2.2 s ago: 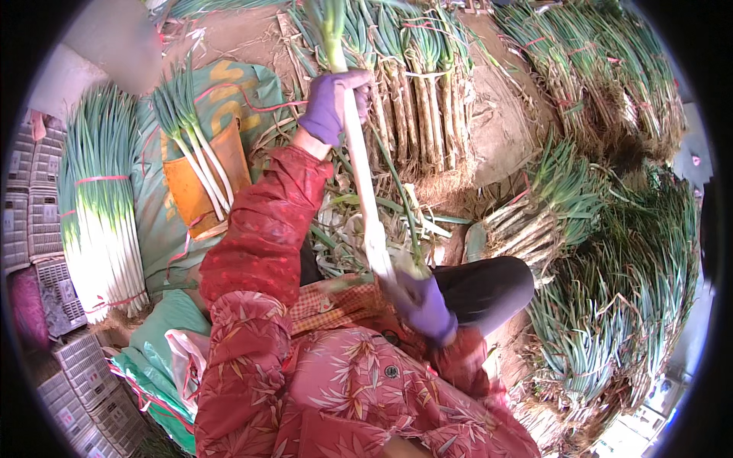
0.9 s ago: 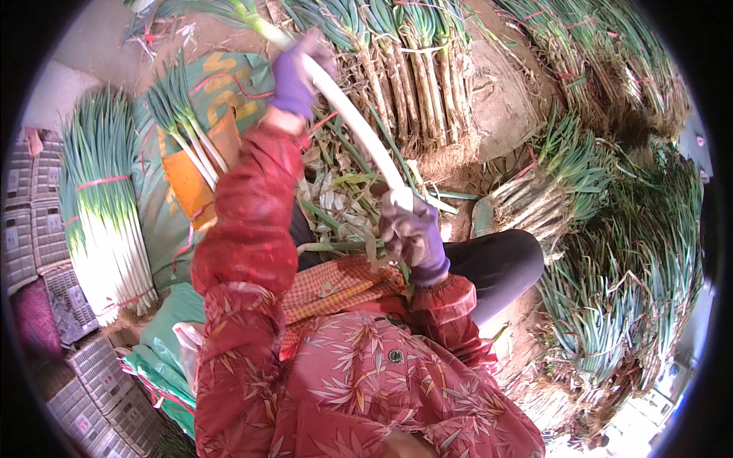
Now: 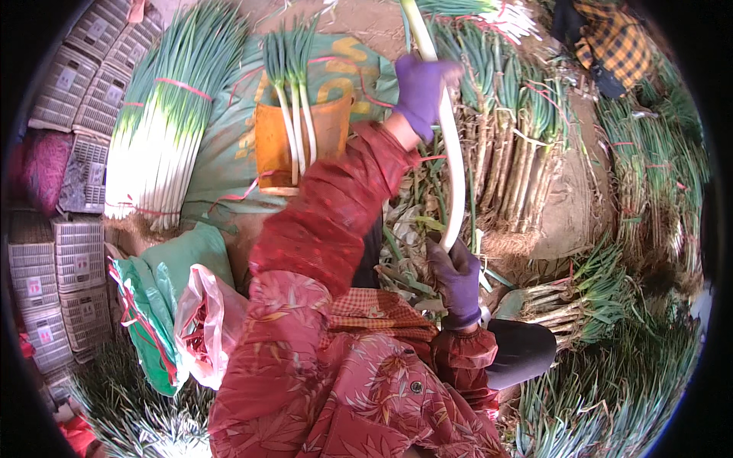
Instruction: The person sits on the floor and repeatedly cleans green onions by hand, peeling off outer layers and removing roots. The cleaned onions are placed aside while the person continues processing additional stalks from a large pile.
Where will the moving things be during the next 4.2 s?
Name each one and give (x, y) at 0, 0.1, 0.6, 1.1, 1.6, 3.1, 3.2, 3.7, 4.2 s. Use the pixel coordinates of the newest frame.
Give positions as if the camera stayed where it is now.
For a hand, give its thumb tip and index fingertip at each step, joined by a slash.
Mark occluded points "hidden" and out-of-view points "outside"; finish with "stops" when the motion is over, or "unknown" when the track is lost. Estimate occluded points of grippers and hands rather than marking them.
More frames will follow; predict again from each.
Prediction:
green onion with curved stalk: (435, 76) (397, 73) (306, 129) (316, 117) stops
thick green onion: hidden hidden hidden (484, 141) (502, 145) (500, 203) (502, 204) (502, 191) (505, 195)
left hand: (457, 68)/(461, 72) (401, 37)/(403, 35) (317, 119)/(306, 118) (328, 153)/(321, 150) (425, 150)/(427, 140) (513, 161)/(510, 164) (516, 161)/(512, 166) (512, 137)/(511, 150) (522, 143)/(518, 158)
right hand: (432, 249)/(431, 247) (422, 256)/(419, 251) (399, 270)/(399, 267) (496, 216)/(493, 218) (483, 200)/(490, 200) (482, 310)/(489, 288) (493, 295)/(501, 268) (490, 265)/(492, 267) (487, 271)/(482, 268)

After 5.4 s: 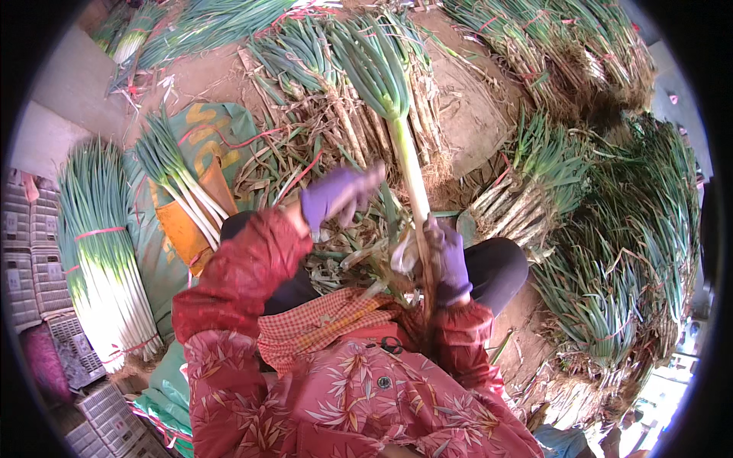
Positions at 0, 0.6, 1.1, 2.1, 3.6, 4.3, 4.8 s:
thick green onion: (404, 147) (346, 149) (346, 153) (330, 139) (292, 128) (282, 133) (271, 129)
left hand: (376, 171)/(367, 199) (340, 108)/(346, 106) (334, 105)/(342, 116) (306, 86)/(315, 98) (270, 82)/(276, 79) (238, 82)/(246, 78) (292, 95)/(296, 98)
right hand: (415, 232)/(410, 227) (352, 144)/(368, 153) (371, 148)/(370, 154) (344, 229)/(341, 232) (403, 319)/(406, 313) (365, 263)/(354, 241) (332, 267)/(332, 234)

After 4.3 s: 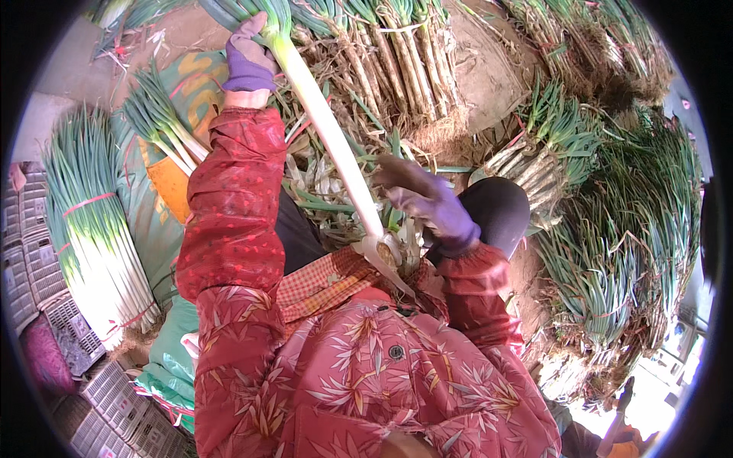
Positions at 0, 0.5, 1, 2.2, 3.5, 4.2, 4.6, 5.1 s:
thick green onion: (298, 73) (303, 63) (259, 59) (161, 99) (194, 128) stops
green onion with bushy roots: hidden hidden hidden (336, 40) (336, 40) (336, 40) (345, 48) (363, 30)
left hand: (252, 17)/(260, 14) (317, 31)/(320, 35) (260, 26)/(262, 30) (145, 94)/(146, 93) (237, 191)/(224, 172) (280, 99)/(272, 91) (327, 120)/(328, 100) (337, 59)/(336, 71)
right hand: (395, 218)/(380, 193) (360, 221)/(359, 184) (445, 325)/(443, 301) (310, 228)/(311, 210) (288, 198)/(288, 186) (378, 98)/(378, 98) (349, 96)/(364, 91) (376, 106)/(382, 110)

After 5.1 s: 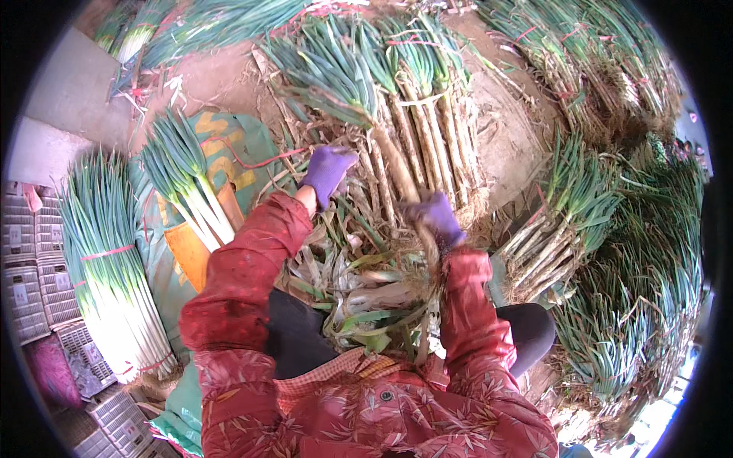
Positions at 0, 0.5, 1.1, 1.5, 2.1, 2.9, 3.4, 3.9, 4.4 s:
green onion with bushy roots: (384, 142) (426, 243) (406, 248) (415, 273) (433, 287) (424, 253) (420, 258) (448, 290) (470, 325)
left hand: (357, 153)/(356, 164) (394, 161)/(397, 172) (374, 167)/(383, 176) (405, 188)/(401, 192) (398, 196)/(402, 197) (409, 187)/(419, 197) (401, 187)/(422, 187) (413, 183)/(423, 193) (404, 215)/(405, 217)
right hand: (397, 209)/(403, 211) (423, 243)/(423, 236) (422, 215)/(415, 215) (423, 249)/(424, 253) (436, 313)/(422, 298) (450, 286)/(436, 269) (430, 284)/(425, 280) (446, 315)/(439, 289) (476, 315)/(443, 301)

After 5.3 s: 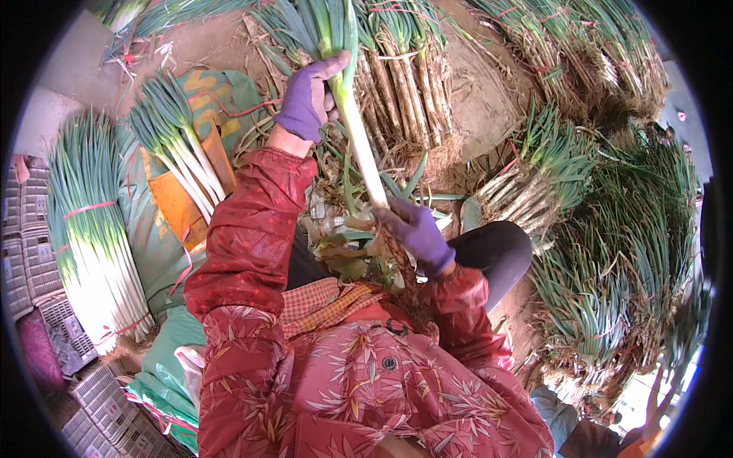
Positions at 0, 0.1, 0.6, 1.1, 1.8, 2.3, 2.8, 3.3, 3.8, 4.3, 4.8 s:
green onion with bushy roots: (350, 117) (348, 116) (343, 117) (338, 111) (302, 104) (306, 93) (320, 102) (292, 94) (278, 100) (279, 102) (286, 101)
left hand: (344, 55)/(350, 66) (339, 52)/(343, 61) (343, 54)/(344, 61) (327, 46)/(334, 48) (280, 36)/(289, 36) (300, 43)/(312, 47) (331, 57)/(328, 66) (304, 41)/(299, 53) (285, 35)/(285, 47) (295, 40)/(289, 52) (299, 48)/(299, 53)
right hand: (383, 212)/(379, 202) (392, 231)/(388, 222) (368, 197)/(372, 198) (394, 251)/(403, 250) (406, 268)/(402, 254) (374, 217)/(359, 213) (423, 288)/(416, 282) (428, 276)/(436, 248) (400, 297)/(405, 296) (376, 244)/(382, 241) (422, 321)/(427, 320)

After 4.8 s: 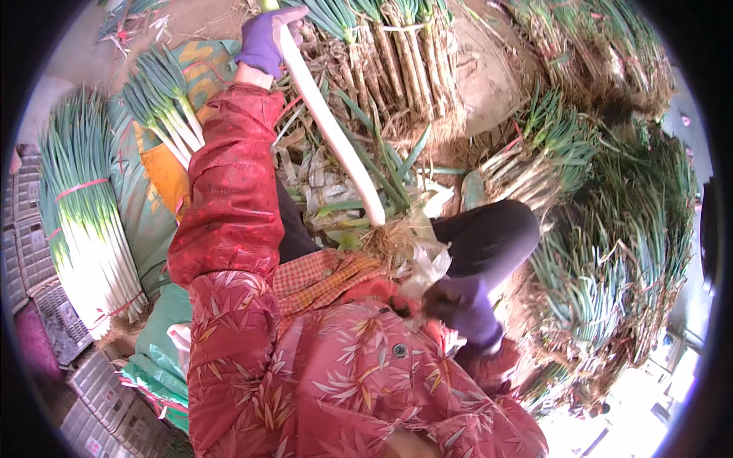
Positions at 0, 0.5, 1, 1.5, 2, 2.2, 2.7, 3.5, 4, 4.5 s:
green onion with bushy roots: (293, 60) (304, 47) (217, 52) (139, 121) (174, 103) (174, 103) hidden hidden hidden hidden
slender green onion: hidden hidden (353, 55) (353, 55) (353, 55) (356, 59) (367, 74) (358, 74) (333, 67) (356, 66)
left hand: (308, 11)/(307, 17) (324, 12)/(326, 13) (254, 38)/(247, 36) (160, 111)/(144, 116) (206, 140)/(195, 139) (240, 121)/(237, 116) (361, 63)/(363, 74) (347, 29)/(355, 47) (326, 15)/(335, 34) (354, 22)/(351, 39)
right hand: (427, 295)/(432, 294) (358, 227)/(354, 213) (352, 238)/(357, 240) (348, 221)/(354, 212) (387, 104)/(387, 111) (365, 115)/(375, 115) (374, 203)/(386, 201) (363, 52)/(356, 54) (354, 177)/(351, 174) (361, 79)/(355, 74)

